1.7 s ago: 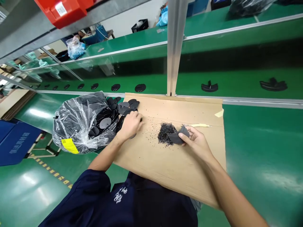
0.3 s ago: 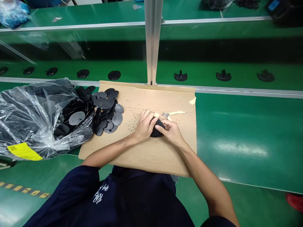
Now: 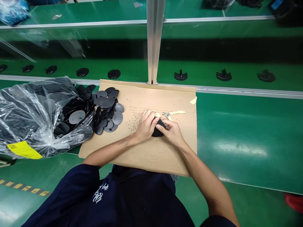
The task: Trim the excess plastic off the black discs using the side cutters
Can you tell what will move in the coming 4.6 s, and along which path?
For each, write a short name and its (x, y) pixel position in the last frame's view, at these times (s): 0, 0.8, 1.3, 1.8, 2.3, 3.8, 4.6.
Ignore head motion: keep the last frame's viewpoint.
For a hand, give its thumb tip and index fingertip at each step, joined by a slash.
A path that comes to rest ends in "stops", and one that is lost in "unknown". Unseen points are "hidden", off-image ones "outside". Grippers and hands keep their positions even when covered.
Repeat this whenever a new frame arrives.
yellow-handled side cutters: (172, 115) (172, 115) (172, 115) (172, 115) (171, 116) (160, 124) (154, 131)
curved black plastic piece: (160, 129) (152, 128) (151, 130) (152, 131) (146, 123) (145, 123) (149, 121)
black plastic disc: (158, 127) (149, 127) (148, 129) (149, 130) (144, 122) (143, 122) (146, 121)
left hand: (158, 116)/(158, 120) (153, 129)/(156, 123) (151, 131)/(155, 123) (151, 131)/(156, 125) (148, 121)/(149, 118) (150, 125)/(149, 120) (147, 120)/(145, 115)
right hand: (156, 125)/(158, 127) (153, 129)/(151, 128) (153, 131)/(150, 130) (152, 132)/(150, 130) (168, 119)/(171, 109) (156, 125)/(155, 121) (152, 133)/(151, 127)

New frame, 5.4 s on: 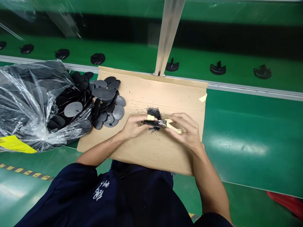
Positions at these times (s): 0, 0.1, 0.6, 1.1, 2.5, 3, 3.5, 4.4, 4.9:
yellow-handled side cutters: (169, 125) (170, 125) (167, 124) (167, 125) (176, 115) stops
curved black plastic piece: (152, 124) (152, 124) (154, 123) (154, 125) hidden (119, 57) stops
black plastic disc: (150, 123) (150, 123) (152, 123) (152, 125) hidden (119, 55) stops
curved black plastic piece: (172, 66) (172, 66) (172, 66) (172, 66) (172, 66) (172, 66) (142, 57) (165, 124) (166, 121)
black plastic disc: hidden hidden hidden hidden hidden hidden hidden (111, 79) (127, 90)
left hand: (155, 125)/(157, 119) (155, 125)/(157, 119) (155, 125)/(157, 120) (156, 128)/(157, 121) (137, 58)/(138, 62) (170, 56)/(167, 52) (155, 46)/(151, 44) (129, 94)/(128, 87) (126, 89)/(126, 89)
right hand: (165, 127)/(166, 117) (164, 128)/(166, 117) (163, 127)/(165, 118) (162, 129)/(164, 119) (172, 115)/(172, 109) (171, 123)/(174, 110) (176, 117)/(173, 112) (165, 121)/(166, 119) (166, 121)/(167, 119)

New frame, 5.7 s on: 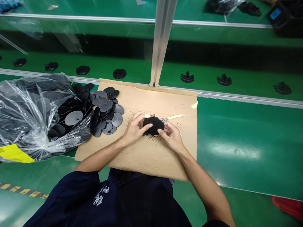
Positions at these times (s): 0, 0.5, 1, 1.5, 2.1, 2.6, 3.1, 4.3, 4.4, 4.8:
yellow-handled side cutters: (171, 119) (171, 119) (171, 119) (171, 119) (171, 119) (169, 121) (164, 127) (163, 128) (167, 126) (157, 134)
curved black plastic piece: (156, 126) (155, 127) (152, 131) (153, 134) (153, 134) (147, 126) (147, 126) (149, 127) (148, 124) (150, 126)
black plastic disc: (151, 125) (150, 126) (149, 130) (148, 132) (149, 133) (144, 124) (144, 124) (147, 126) (145, 123) (148, 125)
left hand: (152, 122)/(145, 124) (152, 123)/(152, 121) (155, 135)/(158, 127) (155, 136)/(158, 130) (154, 136)/(157, 131) (149, 123)/(151, 122) (152, 127)/(152, 123) (152, 129)/(152, 124) (150, 124)/(149, 121) (152, 127)/(150, 124)
right hand: (157, 128)/(160, 129) (154, 131)/(157, 130) (156, 134)/(153, 132) (157, 135)/(151, 131) (155, 135)/(150, 132) (165, 127)/(169, 112) (161, 129)/(159, 121) (160, 129)/(159, 121) (162, 127)/(160, 122) (153, 138)/(153, 129)

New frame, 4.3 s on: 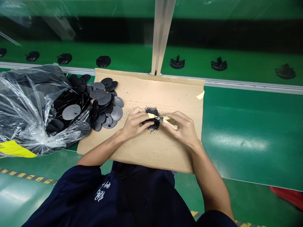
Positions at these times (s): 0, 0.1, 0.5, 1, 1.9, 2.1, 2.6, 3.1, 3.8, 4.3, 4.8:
yellow-handled side cutters: (166, 121) (170, 119) (160, 128) (169, 122) (167, 123) (167, 123) (168, 123) (173, 116) (175, 112) stops
curved black plastic piece: (151, 121) (149, 117) (152, 120) (150, 121) (150, 122) (150, 122) (152, 124) (153, 122) (139, 63) (115, 60) (115, 60)
black plastic disc: (148, 120) (147, 117) (149, 119) (148, 120) (148, 122) (148, 122) (149, 122) (151, 120) (138, 60) (115, 58) (115, 58)
curved black plastic piece: (177, 64) (177, 64) (177, 64) (177, 64) (177, 64) (177, 64) (177, 64) (177, 64) (177, 64) (174, 88) (171, 110)
left hand: (154, 123)/(155, 117) (152, 118)/(151, 114) (154, 121)/(152, 117) (153, 123)/(156, 118) (152, 122)/(157, 119) (153, 123)/(156, 119) (154, 126)/(156, 119) (153, 118)/(153, 117) (140, 64)/(139, 62) unknown
right hand: (163, 122)/(162, 114) (165, 121)/(163, 115) (155, 132)/(155, 123) (165, 124)/(164, 114) (163, 125)/(163, 116) (164, 126)/(164, 116) (163, 125)/(163, 116) (167, 117)/(167, 111) (170, 115)/(172, 109) (173, 115)/(174, 110) (177, 111)/(172, 108)

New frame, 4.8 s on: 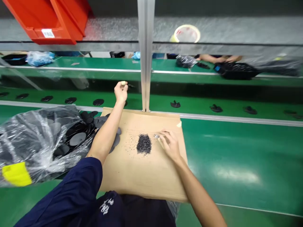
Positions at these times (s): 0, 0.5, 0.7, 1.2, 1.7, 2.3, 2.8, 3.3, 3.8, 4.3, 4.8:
curved black plastic piece: (152, 125) (151, 143) (152, 141) (154, 139) (149, 143) (146, 142) (144, 144) (143, 146) (143, 144) (142, 154) (140, 141)
black plastic disc: hidden hidden hidden (144, 142) (145, 144) (143, 144) (141, 146) (141, 148) (140, 146) (138, 157) (138, 143)
left hand: (127, 86)/(129, 84) (132, 136)/(136, 134) (113, 127)/(119, 125) (140, 136)/(138, 135) (145, 142)/(140, 144) (145, 144)/(146, 141) (146, 148)/(148, 143) (146, 150)/(146, 145) (139, 145)/(146, 144) (144, 152)/(146, 154) (143, 143)/(143, 140)
right hand: (160, 135)/(157, 133) (148, 143)/(146, 138) (150, 141)/(149, 135) (148, 143)/(148, 138) (146, 144)/(147, 144) (146, 144)/(148, 147) (146, 148)/(144, 147) (145, 150)/(143, 149) (145, 149)/(144, 149) (146, 153)/(145, 153) (150, 145)/(153, 134)

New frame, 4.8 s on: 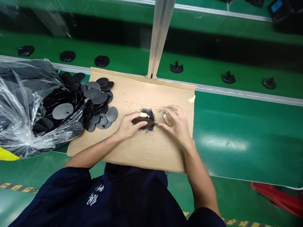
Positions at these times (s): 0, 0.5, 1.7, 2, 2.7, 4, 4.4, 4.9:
yellow-handled side cutters: (166, 116) (165, 119) (161, 123) (160, 123) (155, 130) (161, 124) stops
right hand: (157, 123)/(161, 111) (162, 121)/(159, 111) (158, 125)/(155, 117) (157, 124)/(156, 117) (151, 133)/(149, 123) (157, 126)/(158, 116) (157, 126)/(158, 118) (157, 127)/(158, 118)

